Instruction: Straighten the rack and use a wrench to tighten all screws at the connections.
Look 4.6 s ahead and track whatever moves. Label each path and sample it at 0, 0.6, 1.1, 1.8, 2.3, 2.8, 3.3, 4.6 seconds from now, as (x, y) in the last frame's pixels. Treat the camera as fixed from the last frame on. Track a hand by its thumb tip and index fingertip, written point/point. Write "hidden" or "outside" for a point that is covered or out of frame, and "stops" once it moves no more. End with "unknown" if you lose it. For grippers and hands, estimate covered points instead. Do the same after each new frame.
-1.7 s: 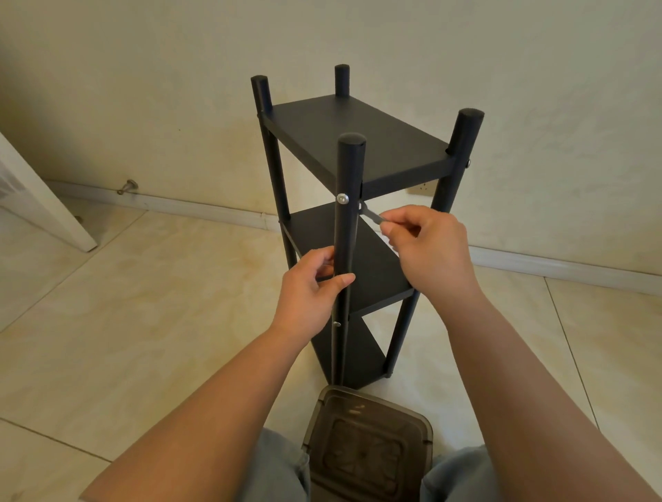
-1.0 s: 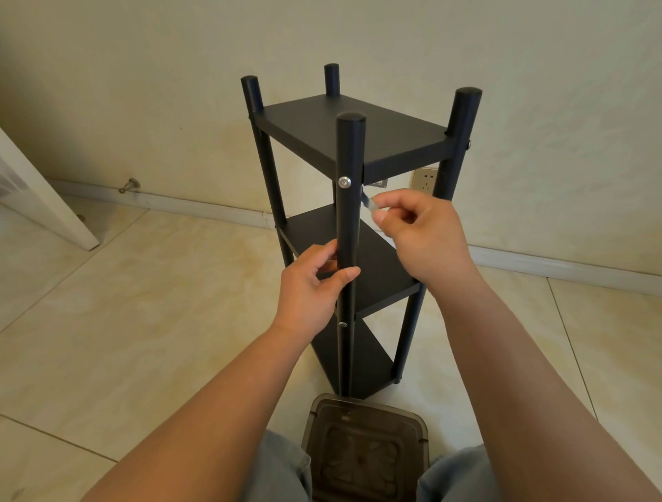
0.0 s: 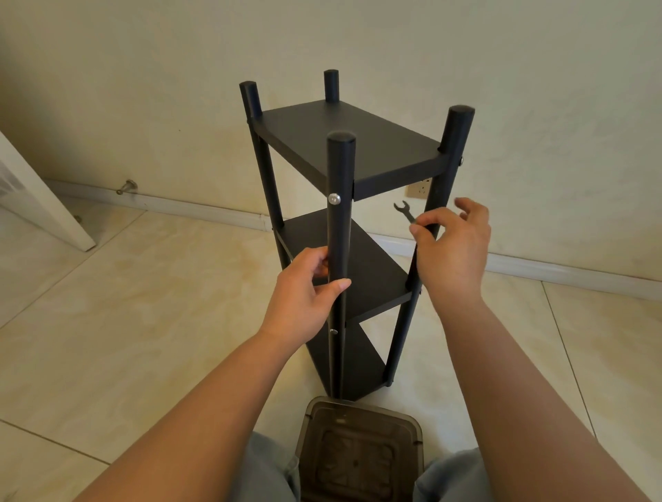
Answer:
black three-tier storage rack: (350, 250) (350, 251) (353, 252) (373, 245) (371, 248) (371, 243) (368, 249) (366, 232)
small metal wrench: (408, 213) (396, 224) (363, 252) (342, 275) (381, 262) (362, 247) (371, 209) (357, 231)
left hand: (348, 276)/(341, 248) (308, 269)/(299, 257) (301, 272)/(275, 231) (359, 286)/(349, 271) (356, 282)/(340, 264) (357, 280)/(342, 264) (357, 267)/(342, 247) (352, 265)/(339, 247)
right hand: (420, 219)/(419, 217) (403, 230)/(401, 229) (367, 259)/(367, 259) (344, 278)/(340, 282) (381, 271)/(380, 272) (370, 246)/(358, 237) (384, 207)/(373, 201) (361, 241)/(358, 235)

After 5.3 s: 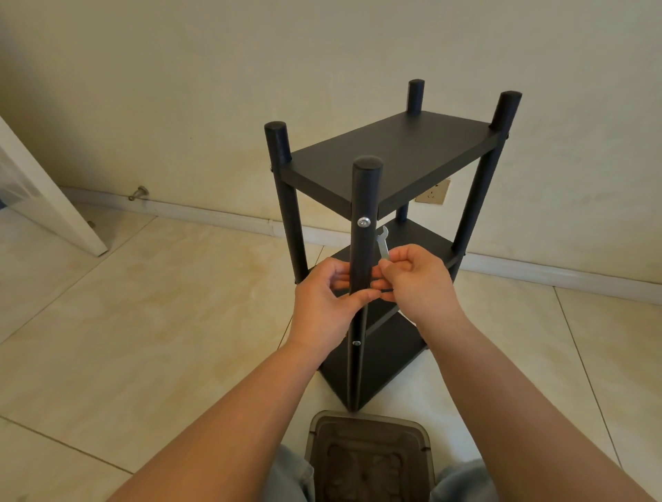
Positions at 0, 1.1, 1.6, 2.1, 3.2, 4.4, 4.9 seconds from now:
black three-tier storage rack: (383, 243) (385, 242) (369, 233) (358, 231) (355, 235) (364, 256) (372, 262)
small metal wrench: (383, 245) (384, 266) (377, 300) (351, 292) (357, 284) (408, 259) (395, 275)
left hand: (379, 288)/(364, 269) (364, 273)/(362, 242) (346, 238)/(326, 203) (339, 237)/(319, 203) (339, 238)/(315, 206) (318, 281)/(319, 248) (293, 273)/(289, 248)
right hand: (382, 257)/(380, 255) (384, 278)/(382, 273) (382, 301)/(381, 305) (361, 289)/(356, 287) (369, 281)/(360, 277) (394, 271)/(391, 269) (383, 288)/(383, 286)

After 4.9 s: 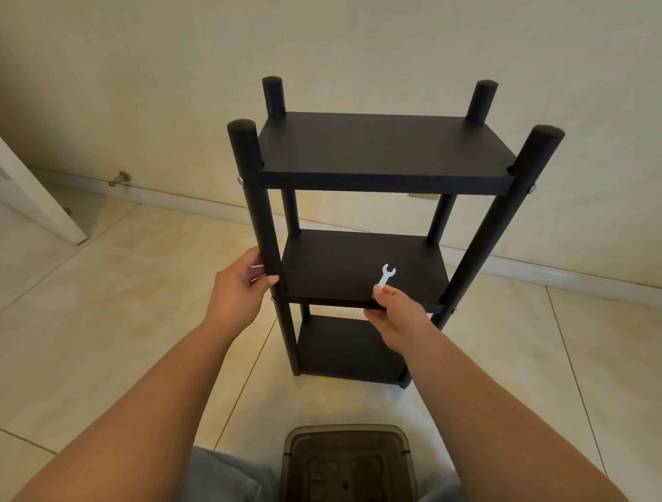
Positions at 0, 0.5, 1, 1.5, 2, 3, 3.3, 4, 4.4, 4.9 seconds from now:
black three-tier storage rack: (360, 264) (362, 264) (353, 256) (329, 257) (311, 245) (293, 251) (293, 252) (294, 252) (296, 254) (314, 259)
small metal wrench: (385, 277) (407, 333) (412, 337) (363, 361) (385, 340) (333, 299) (335, 295) (337, 294) (332, 312) (407, 267)
left hand: (275, 275)/(271, 246) (269, 261)/(258, 266) (407, 279)/(398, 253) (402, 288)/(383, 269) (356, 267)/(340, 242) (305, 228)/(289, 203) (303, 228)/(287, 203) (306, 228)/(290, 203) (311, 230)/(296, 204) (376, 277)/(356, 248)
right hand: (371, 292)/(371, 289) (418, 330)/(415, 332) (419, 339)/(418, 338) (371, 364)/(373, 363) (391, 349)/(392, 352) (346, 296)/(336, 295) (345, 290)/(335, 289) (350, 288)/(339, 287) (335, 319)/(328, 313) (416, 275)/(414, 279)

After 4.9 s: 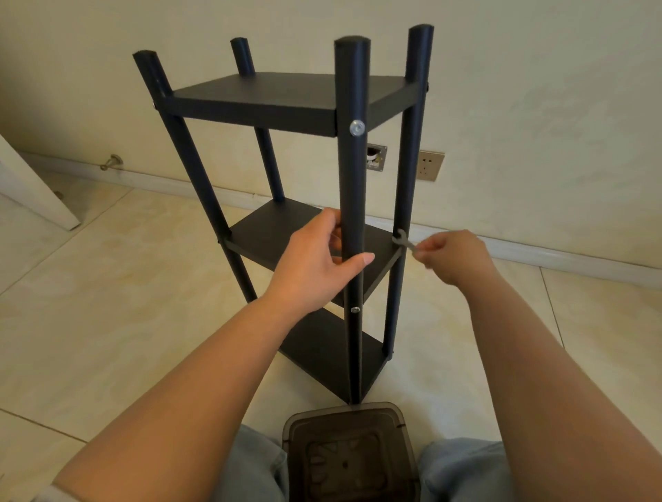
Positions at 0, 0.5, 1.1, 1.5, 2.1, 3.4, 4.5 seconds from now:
black three-tier storage rack: (316, 233) (330, 243) (344, 238) (356, 231) (337, 231) (319, 229) (315, 228)
small metal wrench: (407, 243) (412, 227) (396, 234) (387, 262) (353, 270) (330, 307) (332, 291)
left hand: (377, 250)/(357, 222) (401, 291)/(388, 257) (344, 279)/(336, 250) (301, 244)/(289, 249) (354, 268)/(340, 242) (321, 239)/(308, 214) (319, 239)/(308, 214)
right hand: (415, 251)/(413, 255) (407, 222)/(406, 222) (405, 236)/(402, 234) (395, 264)/(394, 266) (352, 281)/(347, 285) (334, 310)/(331, 307) (343, 287)/(334, 282)

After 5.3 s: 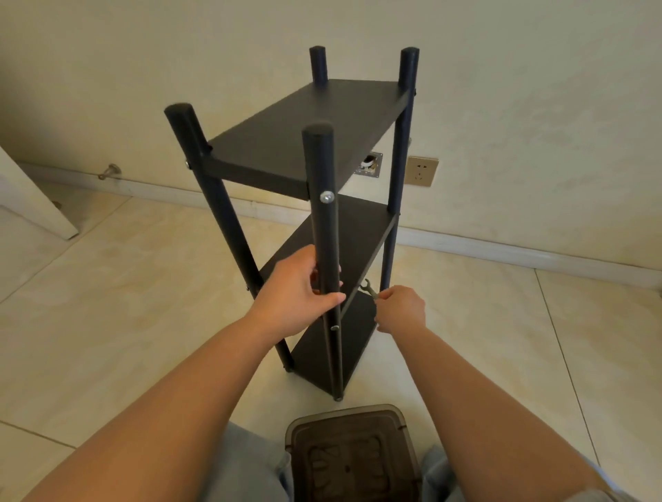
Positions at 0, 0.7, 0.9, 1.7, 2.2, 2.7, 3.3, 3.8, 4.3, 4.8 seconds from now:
black three-tier storage rack: (331, 238) (351, 253) (346, 253) (330, 246) (313, 249) (295, 255) (283, 250) (267, 245) (260, 248) (266, 246)
small metal wrench: (371, 292) (402, 271) (411, 267) (407, 229) (398, 251) (384, 280) (379, 279) (337, 297) (323, 284) (324, 295)
left hand: (348, 292)/(340, 263) (316, 310)/(320, 282) (297, 302)/(299, 270) (247, 265)/(231, 255) (308, 276)/(293, 246) (380, 282)/(367, 256) (359, 274)/(349, 255) (305, 237)/(294, 218) (300, 232)/(289, 213) (307, 236)/(294, 215)
right hand: (379, 301)/(379, 299) (409, 274)/(406, 276) (422, 270)/(417, 270) (413, 230)/(410, 228) (399, 253)/(398, 256) (383, 284)/(385, 289) (380, 286)/(378, 292) (345, 299)/(344, 300) (335, 273)/(325, 274) (334, 290)/(326, 292)

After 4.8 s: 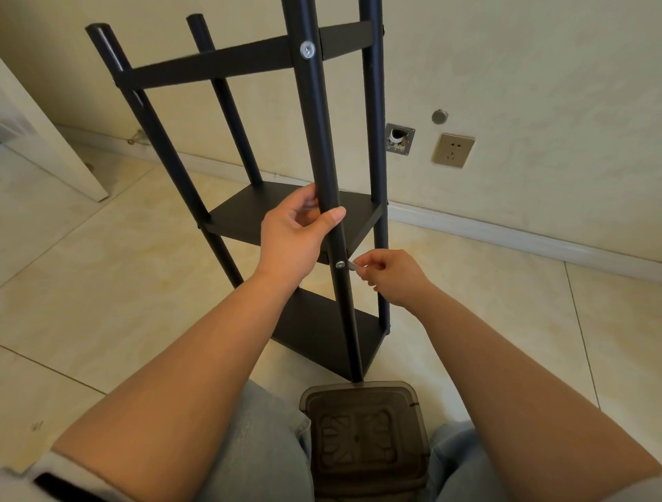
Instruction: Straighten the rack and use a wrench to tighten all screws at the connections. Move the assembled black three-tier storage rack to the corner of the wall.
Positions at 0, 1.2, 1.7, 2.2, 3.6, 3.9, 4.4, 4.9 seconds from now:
black three-tier storage rack: (298, 212) (326, 223) (368, 226) (372, 231) (365, 239) (374, 232) (409, 185) (427, 142)
small metal wrench: (353, 266) (400, 285) hidden hidden (333, 422) stops
left hand: (340, 204)/(327, 182) (425, 232)/(408, 213) (480, 243)/(469, 228) (493, 248)/(481, 232) (291, 228)/(275, 232) (291, 221)/(276, 217) (337, 172)/(323, 168) (352, 154)/(345, 146)
right hand: (360, 263)/(351, 265) (407, 297)/(399, 292) (436, 298)/(431, 295) (448, 296)/(445, 293) (428, 308)/(437, 306) (477, 222)/(493, 213) (504, 182)/(516, 178) (506, 171)/(509, 171)

